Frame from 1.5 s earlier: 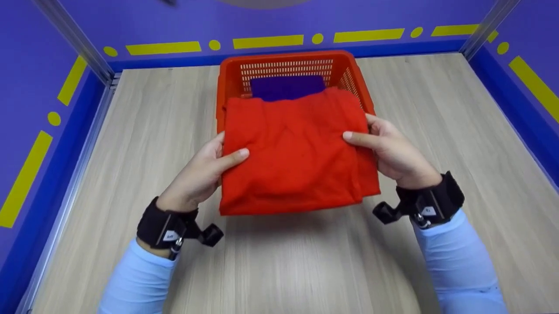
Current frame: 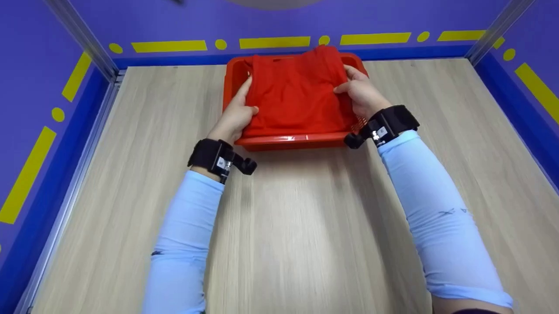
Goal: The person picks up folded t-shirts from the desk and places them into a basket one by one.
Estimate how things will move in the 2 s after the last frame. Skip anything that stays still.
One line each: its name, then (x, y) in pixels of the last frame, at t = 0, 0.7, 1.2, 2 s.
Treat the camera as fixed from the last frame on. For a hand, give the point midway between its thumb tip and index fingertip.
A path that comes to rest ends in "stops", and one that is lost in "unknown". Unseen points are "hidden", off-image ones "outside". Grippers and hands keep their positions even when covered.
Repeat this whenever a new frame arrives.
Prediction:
left hand: (257, 96) (257, 102) (262, 112) (265, 104)
right hand: (336, 83) (339, 87) (334, 100) (335, 96)

